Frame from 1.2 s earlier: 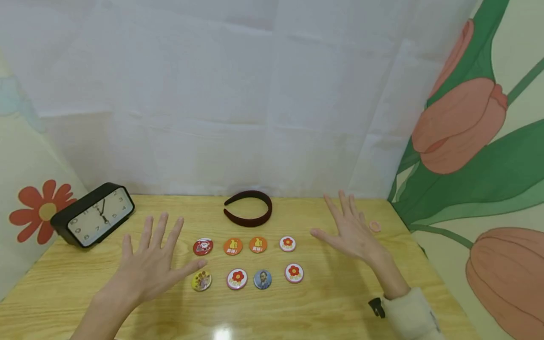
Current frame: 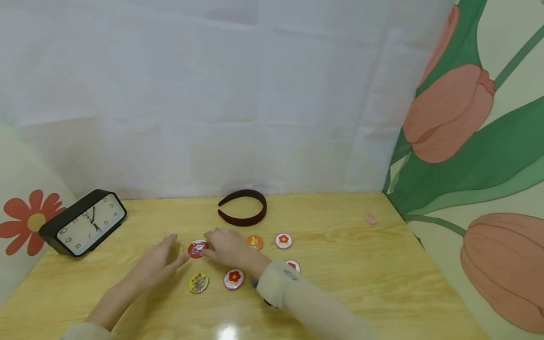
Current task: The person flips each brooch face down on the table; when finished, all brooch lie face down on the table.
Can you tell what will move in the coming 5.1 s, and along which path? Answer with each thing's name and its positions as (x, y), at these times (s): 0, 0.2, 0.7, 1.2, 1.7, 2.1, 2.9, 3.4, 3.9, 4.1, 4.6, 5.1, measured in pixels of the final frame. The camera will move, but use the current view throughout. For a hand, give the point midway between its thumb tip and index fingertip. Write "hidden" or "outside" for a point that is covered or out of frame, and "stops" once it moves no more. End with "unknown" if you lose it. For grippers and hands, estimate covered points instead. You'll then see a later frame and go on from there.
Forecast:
red cartoon brooch: (198, 248) (198, 248) (197, 249) (198, 248) (198, 248) (197, 245) (197, 235) (193, 259) (194, 254) (197, 252) (194, 252) (191, 253)
left hand: (169, 242) (173, 247) (176, 248) (179, 249) (181, 250) (180, 248) (178, 233) (177, 244) (182, 250) (186, 248) (201, 238) (213, 244)
right hand: (188, 243) (184, 251) (186, 249) (188, 251) (189, 252) (187, 249) (184, 232) (181, 239) (181, 252) (190, 246) (229, 239) (227, 248)

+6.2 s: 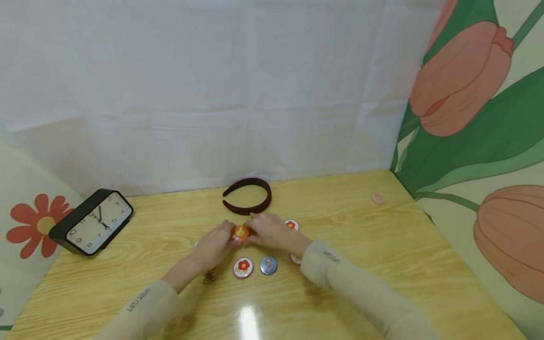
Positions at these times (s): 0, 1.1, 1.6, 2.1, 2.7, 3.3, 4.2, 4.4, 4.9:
orange thumbs-up brooch: (241, 233) (238, 212) (240, 215) (239, 223) (240, 232) (241, 234) hidden hidden hidden
left hand: (221, 232) (220, 215) (221, 215) (219, 222) (223, 233) (221, 234) (243, 230) stops
right hand: (227, 234) (225, 211) (227, 212) (220, 222) (223, 232) (223, 232) (251, 231) (252, 232) (248, 229)

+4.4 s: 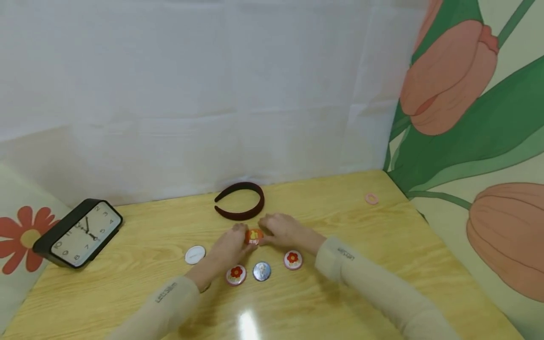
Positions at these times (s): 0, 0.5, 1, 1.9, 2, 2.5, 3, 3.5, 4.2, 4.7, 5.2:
orange thumbs-up brooch: (254, 236) (256, 235) (257, 232) (256, 221) (257, 219) (257, 208) (256, 215) (251, 215) (257, 225) (257, 231) (257, 231)
left hand: (235, 236) (237, 238) (237, 234) (238, 222) (239, 218) (240, 210) (240, 213) (235, 217) (241, 228) (238, 233) (238, 234)
right hand: (245, 237) (241, 234) (240, 231) (241, 220) (241, 217) (243, 208) (242, 213) (237, 210) (240, 225) (239, 230) (240, 231)

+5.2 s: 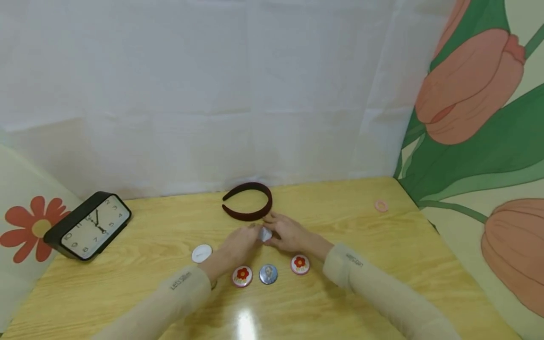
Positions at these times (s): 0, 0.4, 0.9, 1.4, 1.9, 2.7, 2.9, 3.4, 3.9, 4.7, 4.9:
white brooch with red flower: hidden hidden (293, 234) (294, 231) (295, 231) (294, 228) (294, 220) (293, 212) (294, 213) (294, 215) (295, 218)
left hand: (245, 234) (253, 230) (276, 225) (275, 234) (274, 236) (274, 231) (275, 222) (274, 215) (276, 214) (275, 219) (275, 223)
right hand: (247, 231) (252, 228) (272, 220) (275, 224) (278, 227) (277, 225) (277, 220) (277, 211) (279, 210) (277, 214) (277, 219)

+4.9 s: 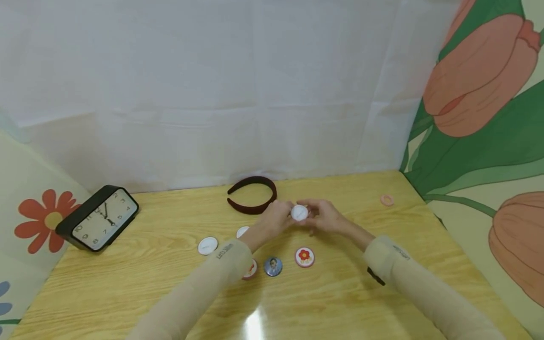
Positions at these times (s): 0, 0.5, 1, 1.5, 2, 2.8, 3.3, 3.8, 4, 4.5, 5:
left hand: (279, 217) (282, 217) (281, 220) (264, 218) (206, 254) (190, 255) (192, 268) (194, 271) stops
right hand: (281, 213) (282, 214) (283, 216) (270, 218) (215, 252) (203, 258) (201, 263) (200, 267) stops

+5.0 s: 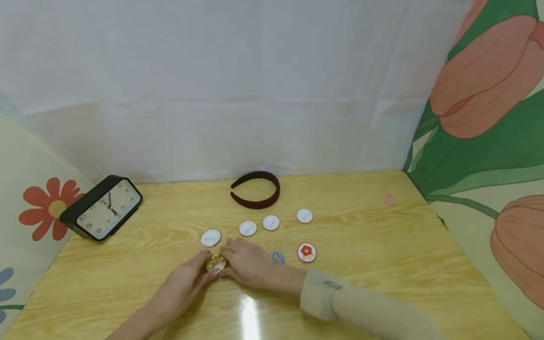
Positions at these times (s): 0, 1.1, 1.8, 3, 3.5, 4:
yellow picture brooch: (216, 263) (219, 241) (224, 241) (222, 258) (220, 265) (219, 265)
left hand: (200, 262) (201, 237) (205, 241) (207, 259) (202, 267) (201, 265)
right hand: (203, 261) (206, 238) (213, 242) (205, 257) (203, 263) (204, 263)

